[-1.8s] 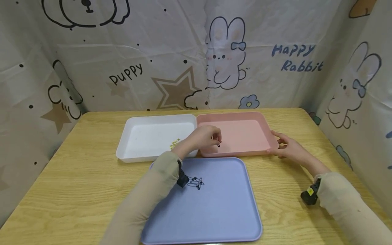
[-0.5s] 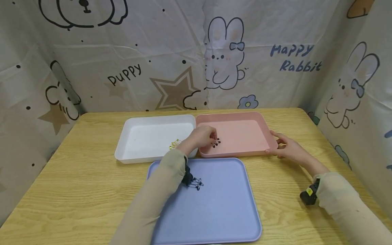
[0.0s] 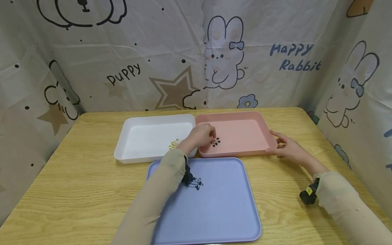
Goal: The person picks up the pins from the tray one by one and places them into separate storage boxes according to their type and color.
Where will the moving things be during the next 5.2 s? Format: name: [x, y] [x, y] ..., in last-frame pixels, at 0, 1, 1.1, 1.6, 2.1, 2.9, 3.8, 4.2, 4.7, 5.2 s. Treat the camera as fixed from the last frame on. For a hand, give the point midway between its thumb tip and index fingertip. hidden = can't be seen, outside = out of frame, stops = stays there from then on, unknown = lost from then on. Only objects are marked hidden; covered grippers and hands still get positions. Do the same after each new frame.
black safety pin: [197, 183] [197, 183] [197, 183] [197, 183] [197, 183] [197, 183] [208, 166] [212, 155] [213, 144] [216, 141]
left hand: [213, 138] [206, 145] [205, 147] [203, 160] [199, 175] [198, 182] [208, 167] [212, 157] [213, 144] [216, 139]

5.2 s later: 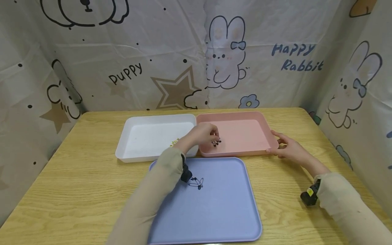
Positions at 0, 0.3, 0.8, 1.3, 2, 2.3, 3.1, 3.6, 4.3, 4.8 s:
left hand: [217, 139] [217, 139] [219, 140] [219, 138] [216, 135] [215, 135] [210, 143] [206, 152] [199, 164] [189, 176]

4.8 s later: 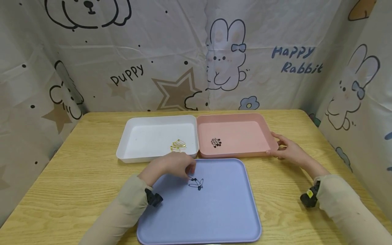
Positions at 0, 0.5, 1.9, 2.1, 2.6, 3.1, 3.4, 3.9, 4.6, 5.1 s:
black safety pin: [190, 178] [190, 178] [204, 158] [207, 153] [214, 146] [215, 145] [215, 144] [216, 144] hidden hidden
left hand: [190, 176] [188, 176] [202, 157] [206, 152] [212, 145] [214, 145] [215, 142] [216, 141] [212, 139] [208, 145]

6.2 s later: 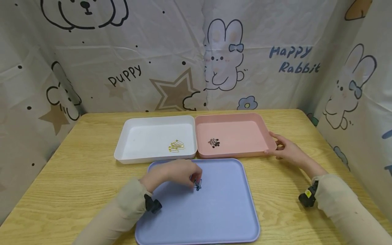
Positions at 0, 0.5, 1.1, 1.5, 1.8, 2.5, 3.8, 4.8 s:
black safety pin: [194, 186] [195, 186] [197, 185] [202, 174] [208, 163] [215, 147] [214, 144] hidden
left hand: [195, 184] [193, 187] [196, 182] [202, 172] [207, 162] [212, 145] [213, 138] [203, 157]

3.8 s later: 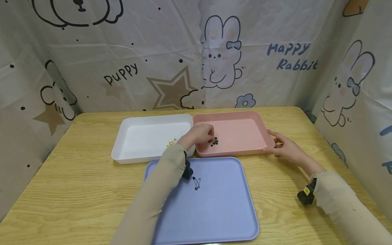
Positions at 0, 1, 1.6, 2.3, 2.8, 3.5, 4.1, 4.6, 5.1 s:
black safety pin: [196, 182] [196, 182] [196, 182] [197, 182] [201, 174] [207, 163] [212, 147] [213, 144] [213, 142]
black safety pin: [198, 184] [198, 184] [198, 184] [198, 185] [200, 174] stops
left hand: [211, 137] [201, 157] [197, 177] [196, 182] [199, 173] [204, 162] [210, 147] [211, 144] [212, 141]

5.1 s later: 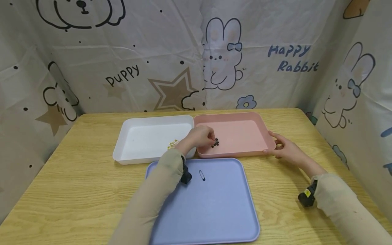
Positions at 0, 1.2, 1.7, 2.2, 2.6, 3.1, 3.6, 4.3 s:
black safety pin: [202, 175] [202, 175] [202, 175] [203, 177] [201, 178] [207, 173] [215, 151] [215, 143]
left hand: [213, 142] [207, 148] [202, 160] [201, 176] [201, 177] [206, 173] [214, 151] [214, 141]

